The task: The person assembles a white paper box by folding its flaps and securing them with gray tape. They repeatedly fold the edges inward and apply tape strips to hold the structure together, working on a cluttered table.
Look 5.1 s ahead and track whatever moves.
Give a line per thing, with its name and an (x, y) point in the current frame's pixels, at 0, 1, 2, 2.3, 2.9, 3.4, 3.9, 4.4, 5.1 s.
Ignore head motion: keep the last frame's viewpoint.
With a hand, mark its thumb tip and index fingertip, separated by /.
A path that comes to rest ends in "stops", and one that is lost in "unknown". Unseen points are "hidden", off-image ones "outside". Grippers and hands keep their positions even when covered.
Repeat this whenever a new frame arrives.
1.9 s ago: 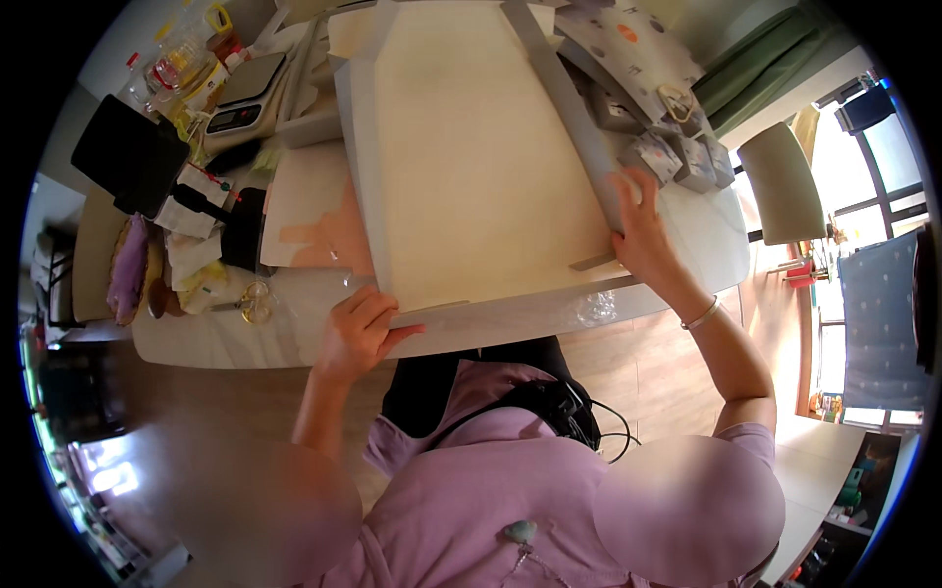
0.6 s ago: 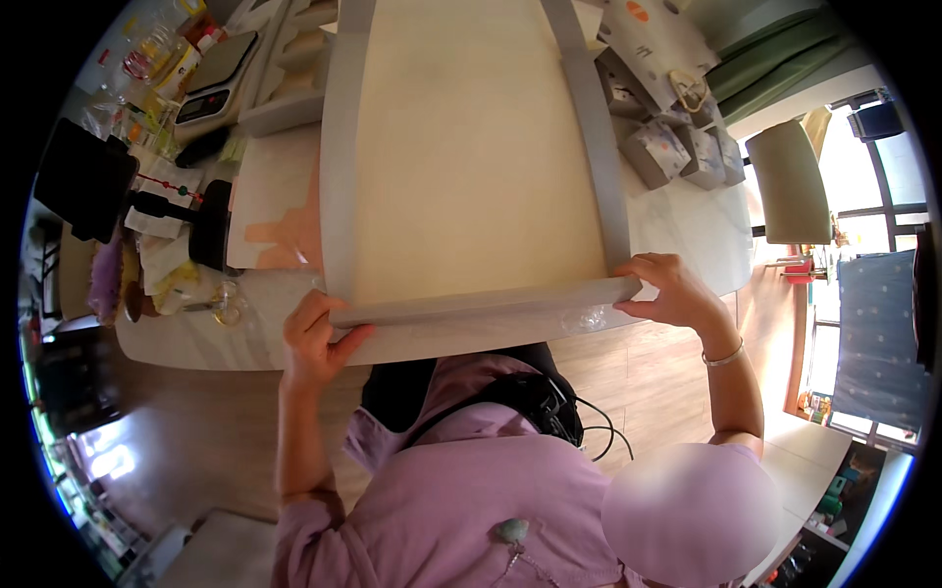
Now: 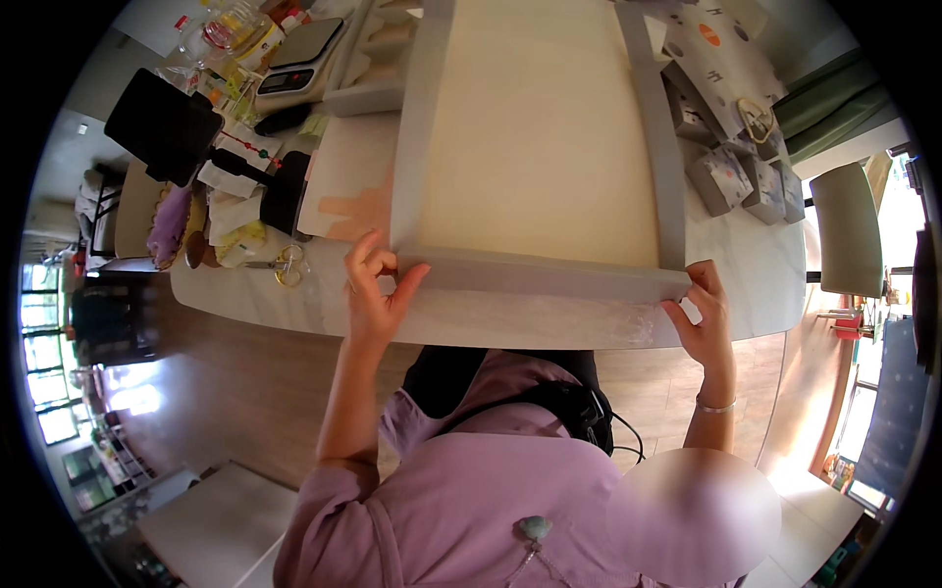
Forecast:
white paper box with gray edges: (536, 132) (549, 127) (546, 133) (549, 134) (566, 149) (566, 148) (567, 154) (576, 158) (568, 150)
left hand: (420, 264)/(403, 258) (444, 287)/(437, 254) (513, 299)/(516, 255) (519, 298)/(519, 261) (524, 308)/(526, 274) (526, 310)/(526, 273) (429, 267)/(408, 223) (453, 275)/(443, 227) (496, 309)/(480, 252)
right hand: (660, 301)/(671, 291) (669, 272)/(682, 288) (632, 254)/(642, 255) (613, 255)/(621, 255) (557, 274)/(567, 273) (555, 307)/(557, 282) (569, 314)/(556, 284) (552, 317)/(541, 290) (489, 287)/(479, 275)

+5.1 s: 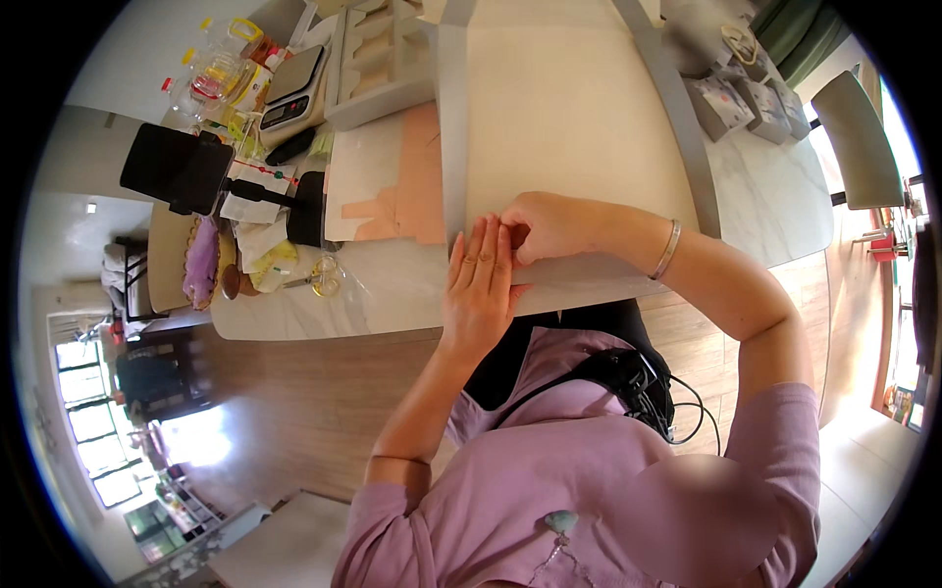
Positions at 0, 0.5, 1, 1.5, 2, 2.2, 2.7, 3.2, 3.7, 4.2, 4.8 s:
left hand: (531, 279)/(502, 225) (539, 285)/(520, 230) (529, 290)/(526, 255) (492, 288)/(499, 269) (499, 281)/(491, 262) (495, 282)/(484, 268) (496, 287)/(495, 277) (497, 283)/(495, 272) (497, 282)/(497, 271) (496, 280)/(475, 290) (489, 282)/(469, 276)
right hand: (519, 258)/(507, 250) (534, 262)/(535, 259) (545, 256)/(542, 258) (548, 258)/(547, 259) (504, 258)/(508, 255) (506, 262)/(511, 260) (504, 263)/(511, 262) (509, 272)/(515, 265) (522, 260)/(524, 259) (491, 264)/(488, 262) (491, 269)/(491, 265)

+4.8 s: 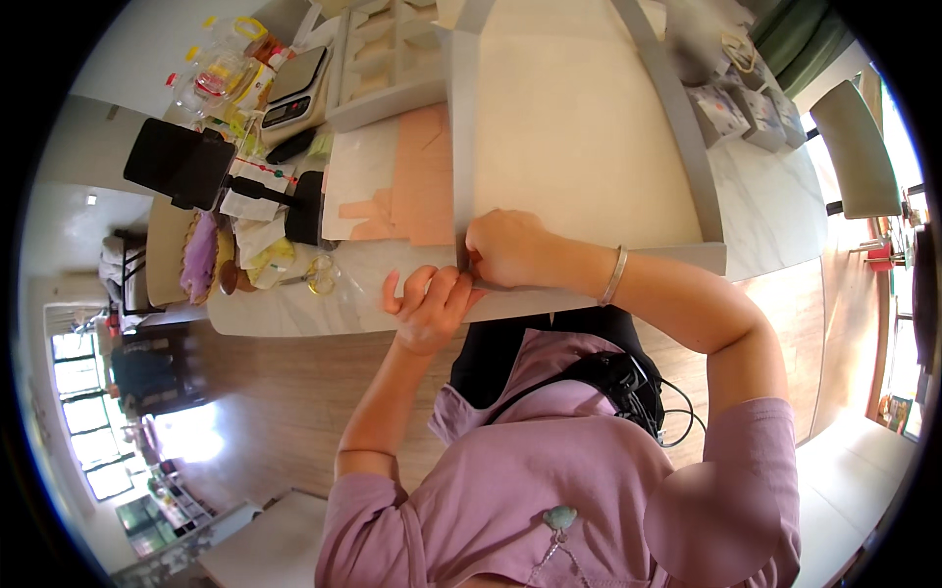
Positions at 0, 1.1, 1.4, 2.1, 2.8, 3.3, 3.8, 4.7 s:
white paper box with gray edges: (568, 118) (551, 117) (555, 117) (524, 132) (526, 151) stops
left hand: (481, 283)/(462, 276) (475, 279)/(479, 257) (540, 272)/(536, 239) (466, 276)/(464, 242) (547, 313)/(551, 273) (540, 314)/(552, 275) stops
right hand: (484, 270)/(484, 266) (646, 280)/(630, 259) (652, 272)/(636, 240) (609, 304)/(599, 265) (586, 298)/(586, 297) (597, 303)/(585, 283) (607, 306)/(609, 292) (597, 308)/(596, 302)

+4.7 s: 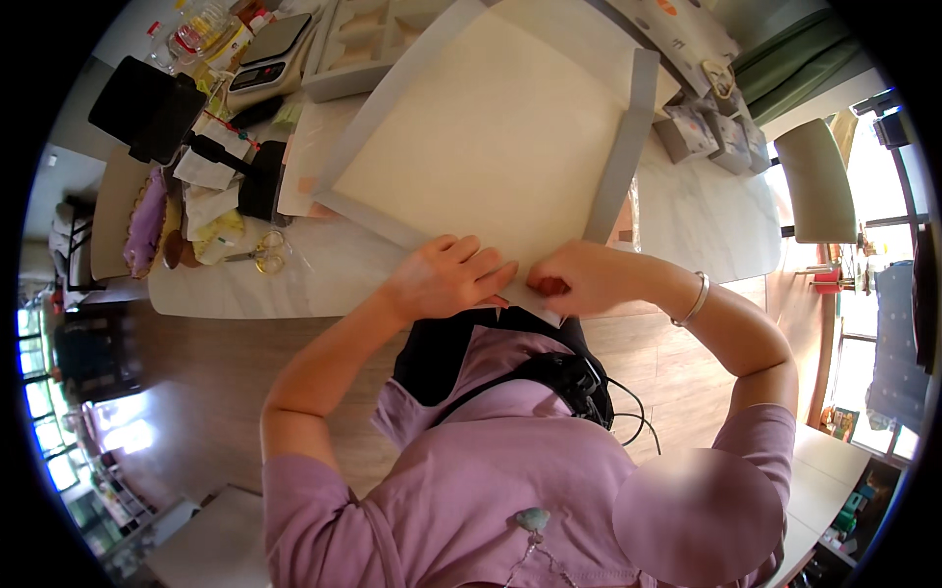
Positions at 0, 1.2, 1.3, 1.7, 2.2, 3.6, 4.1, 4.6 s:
white paper box with gray edges: (495, 141) (492, 138) (492, 137) (493, 140) (500, 142) (511, 129) (528, 132) (523, 137)
left hand: (497, 304)/(508, 268) (501, 304)/(506, 284) (500, 304)/(506, 285) (501, 304)/(499, 292) (500, 303)/(503, 288) (459, 260)/(456, 247) (458, 267)/(451, 259) (422, 257)/(421, 251)
right hand: (555, 305)/(554, 300) (513, 276)/(498, 278) (515, 273)/(502, 278) (528, 300)/(526, 288) (533, 307)/(538, 295) (596, 292)/(588, 286) (510, 271)/(514, 268) (582, 297)/(591, 294)

